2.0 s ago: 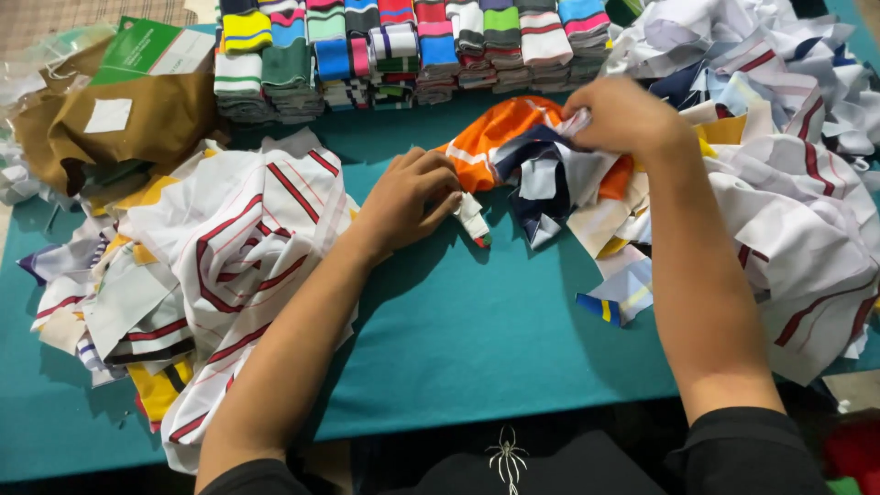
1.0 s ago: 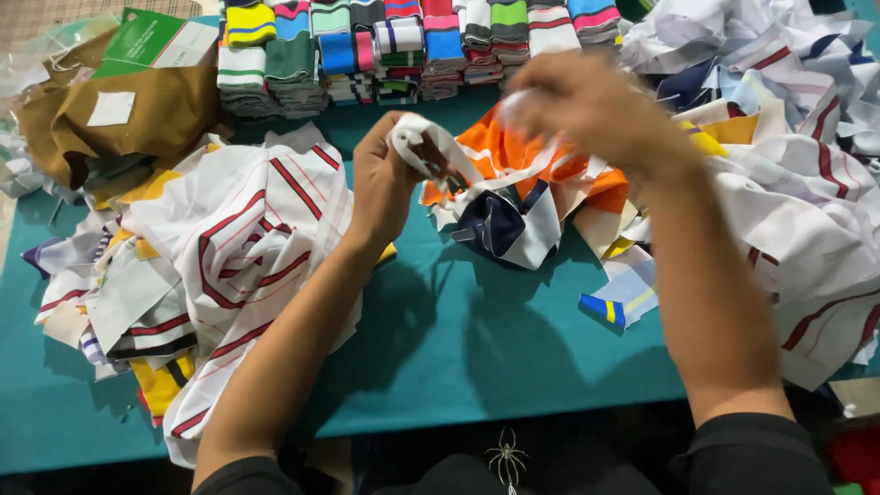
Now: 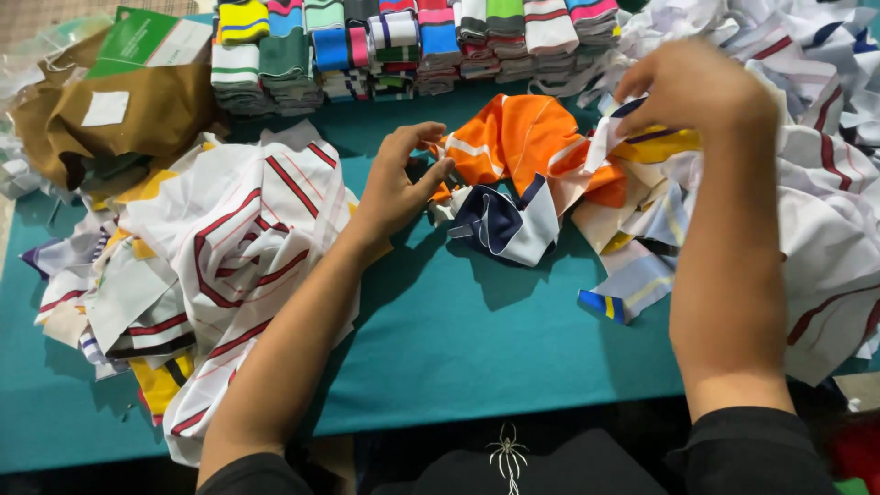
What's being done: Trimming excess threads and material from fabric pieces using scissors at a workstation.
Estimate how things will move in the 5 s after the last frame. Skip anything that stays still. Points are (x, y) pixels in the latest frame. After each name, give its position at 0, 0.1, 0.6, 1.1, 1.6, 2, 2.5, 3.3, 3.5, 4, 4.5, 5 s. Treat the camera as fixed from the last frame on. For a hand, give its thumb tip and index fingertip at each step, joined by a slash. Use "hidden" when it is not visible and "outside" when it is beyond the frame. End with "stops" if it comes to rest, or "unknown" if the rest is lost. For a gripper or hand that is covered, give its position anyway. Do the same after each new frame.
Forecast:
orange fabric with white stripes: (525, 140) (525, 140) (525, 140) (525, 140) (525, 140) (525, 140) (525, 140) (525, 140) (457, 156) (456, 148) (484, 139) (504, 148)
navy and pale blue fabric scrap: (506, 221) (506, 221) (506, 221) (506, 221) (506, 221) (506, 221) (511, 224) (473, 202) (468, 213) (468, 224) (492, 206) (719, 99)
white fabric strip: (605, 135) (607, 126) (687, 47) hidden hidden hidden hidden hidden hidden hidden hidden hidden
left hand: (452, 163)/(446, 132) (451, 163)/(444, 133) (450, 163)/(445, 137) (453, 167)/(450, 142) (451, 167)/(449, 146) (457, 167)/(454, 145) (479, 204)/(477, 184) (411, 132)/(411, 151) (438, 158)/(443, 158) (401, 138)/(399, 138) (414, 139)/(410, 138) (436, 156)/(426, 141)
right hand: (620, 136)/(624, 102) (616, 124)/(619, 113) outside (614, 84)/(632, 61) (723, 2)/outside (645, 77)/(609, 75) (567, 118)/(567, 104) (450, 181)/(447, 165) (470, 142)/(478, 143) (456, 180)/(458, 104) (494, 206)/(468, 193) (737, 56)/outside

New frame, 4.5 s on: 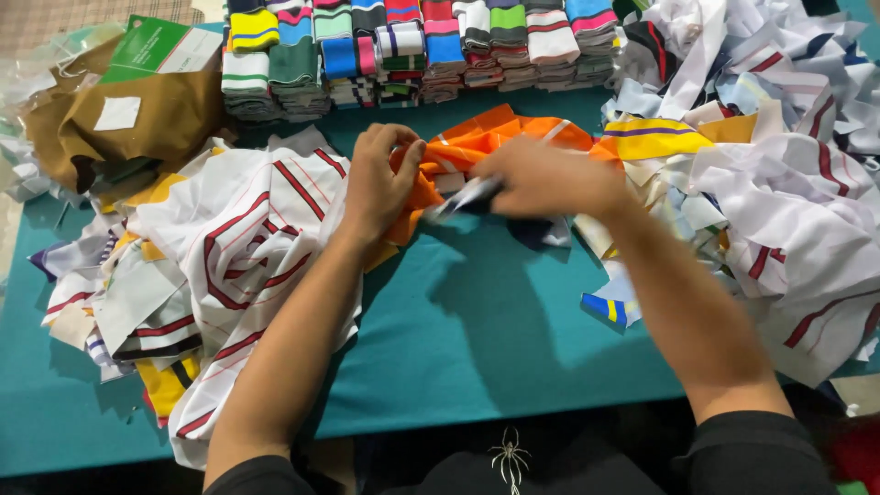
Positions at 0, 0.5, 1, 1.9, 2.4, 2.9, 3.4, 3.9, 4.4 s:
orange fabric with white stripes: (492, 142) (511, 151) (477, 158) (435, 109) (427, 108) stops
navy and pale blue fabric scrap: (498, 209) (719, 108) (748, 98) stops
thread snips wrapped in white cloth: (448, 182) (448, 182) (448, 182) (448, 182) (448, 182) (434, 188) (442, 141) (455, 173) (455, 178)
left hand: (421, 143)/(416, 142) (442, 160)/(432, 146) (370, 108)/(394, 127) (373, 124)/(341, 71) (398, 132)/(368, 100) (377, 131)/(446, 127) (422, 130)/(429, 152) (448, 147)/(434, 137) (452, 150)/(439, 148)
right hand: (499, 209)/(473, 197) (736, 67)/(819, 7) (530, 135)/(517, 148) (469, 191)/(465, 206) (464, 134)/(477, 74) (464, 188)/(470, 199) (467, 165)/(442, 132) (439, 149)/(437, 136) (449, 136)/(451, 147)

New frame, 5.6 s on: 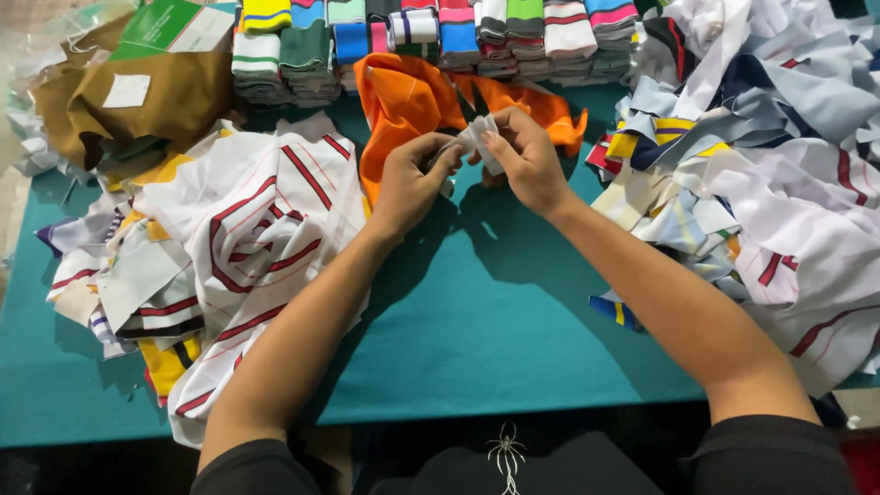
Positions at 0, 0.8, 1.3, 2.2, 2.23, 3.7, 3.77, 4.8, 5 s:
left hand: (463, 147)/(468, 148) (460, 159)/(466, 152) (457, 157)/(462, 153) (453, 143)/(460, 142) (452, 144)/(459, 143) (460, 153)/(467, 162) (460, 156)/(468, 163) (391, 116)/(397, 115) (394, 152)/(366, 141)
right hand: (484, 129)/(475, 136) (492, 152)/(474, 139) (476, 155)/(465, 130) (468, 152)/(470, 138) (465, 154)/(467, 136) (466, 153)/(469, 143) (468, 153)/(471, 148) (479, 139)/(478, 124) (482, 140)/(496, 127)

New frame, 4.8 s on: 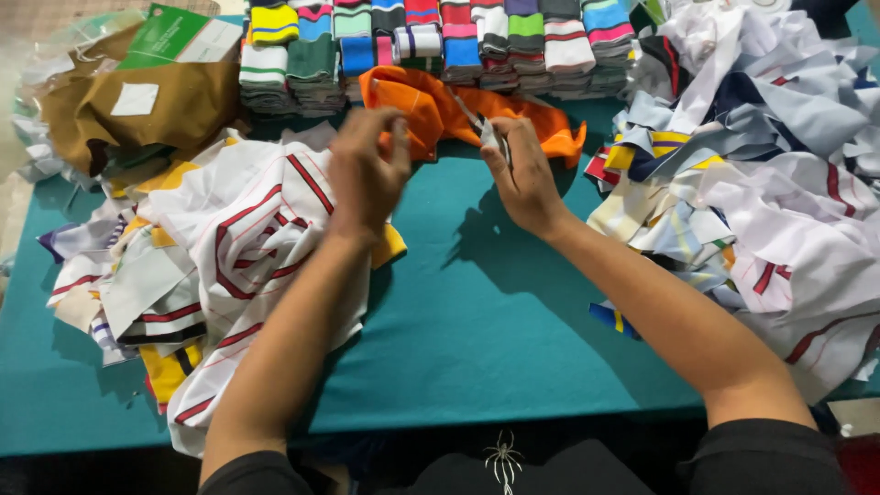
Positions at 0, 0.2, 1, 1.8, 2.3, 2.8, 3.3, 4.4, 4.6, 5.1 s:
orange fabric with white stripes: (447, 110) (447, 110) (457, 128) (477, 143) (480, 146) (584, 147) (617, 134) (527, 192) (519, 168) (510, 140)
thread snips wrapped in white cloth: (491, 138) (494, 139) (499, 162) (493, 177) (535, 133) (718, 53) (723, 42) (579, 143) (593, 129) (669, 79)
left hand: (400, 123)/(406, 123) (400, 159)/(372, 148) (447, 176)/(424, 151) (451, 183)/(467, 167) (412, 131)/(412, 112) (425, 166)/(436, 154) (492, 199)/(485, 174) (479, 224)/(470, 164) (443, 202)/(456, 163) (395, 97)/(416, 108)
right hand: (487, 146)/(485, 132) (489, 148)/(503, 136) (509, 140)/(484, 158) (487, 155)/(473, 171) (548, 110)/(523, 129) (758, 26)/(699, 23) outside/(709, 4) (571, 216)/(578, 161) (601, 160)/(598, 146) (606, 136)/(619, 121)

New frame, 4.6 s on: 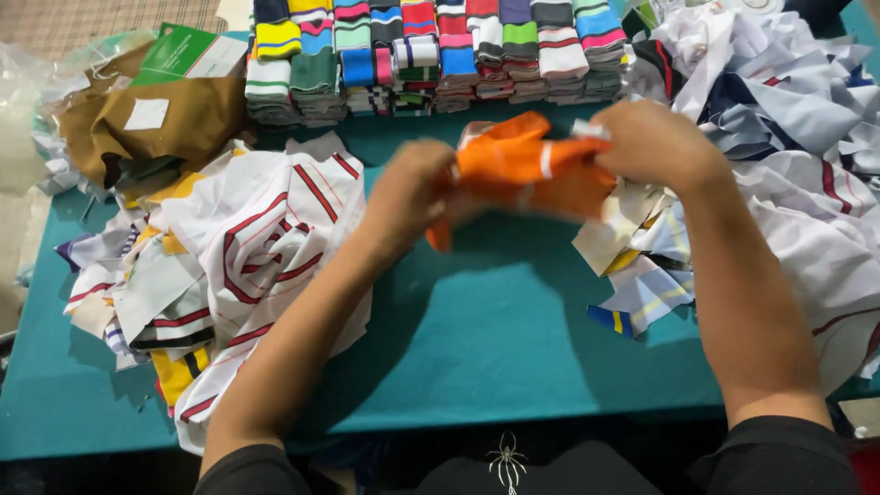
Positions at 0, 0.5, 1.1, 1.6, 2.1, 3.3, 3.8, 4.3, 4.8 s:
orange fabric with white stripes: (520, 172) (508, 145) (499, 104) (499, 164) (492, 147) (497, 141) (500, 133) stops
thread snips wrapped in white cloth: (591, 132) (662, 81) (648, 53) (597, 143) (592, 109) (620, 79) (510, 176) (490, 201) (493, 200)
left hand: (444, 207)/(457, 168) (392, 105)/(412, 115) (403, 115)/(425, 127) (445, 200)/(394, 210) (419, 147)/(383, 158) (427, 183)/(453, 162) (459, 163)/(464, 137) (453, 153)/(427, 100) (473, 176)/(447, 109)
right hand: (600, 162)/(597, 148) (602, 138)/(614, 123) (626, 74)/(639, 56) (596, 185)/(613, 179) (572, 145)/(596, 132) (612, 70)/(612, 83) (508, 149)/(497, 171) (491, 179)/(474, 206) (499, 167)/(486, 221)

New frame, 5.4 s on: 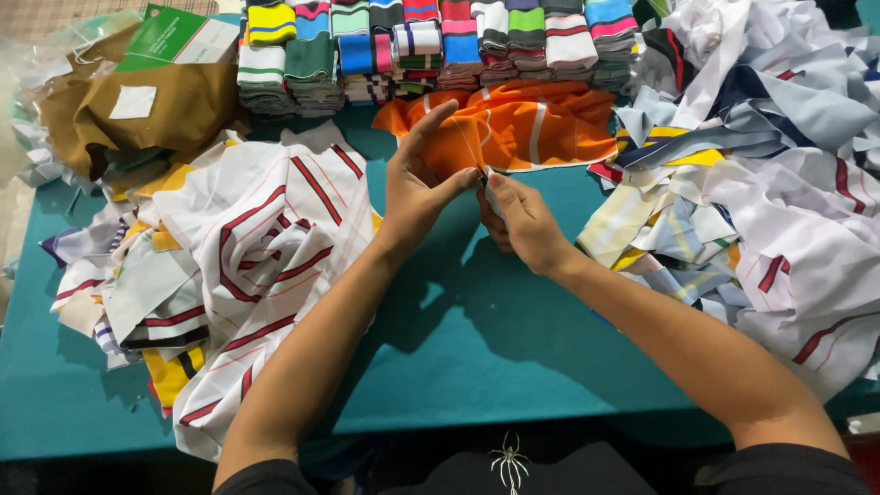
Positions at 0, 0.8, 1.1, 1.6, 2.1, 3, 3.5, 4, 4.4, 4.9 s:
left hand: (476, 170)/(443, 97) (485, 174)/(453, 97) (482, 172)/(445, 93) (488, 183)/(459, 101) (484, 182)/(454, 96) (483, 168)/(458, 96) (469, 164)/(436, 90) (488, 179)/(461, 99) (491, 179)/(464, 96) (495, 191)/(470, 102)
right hand: (497, 167)/(492, 221) (503, 169)/(484, 211) (503, 163)/(490, 211) (504, 162)/(494, 213) (504, 164)/(496, 218) (502, 164)/(495, 214) (504, 161)/(493, 203) (506, 160)/(498, 208) (505, 161)/(503, 209) (506, 161)/(506, 205)

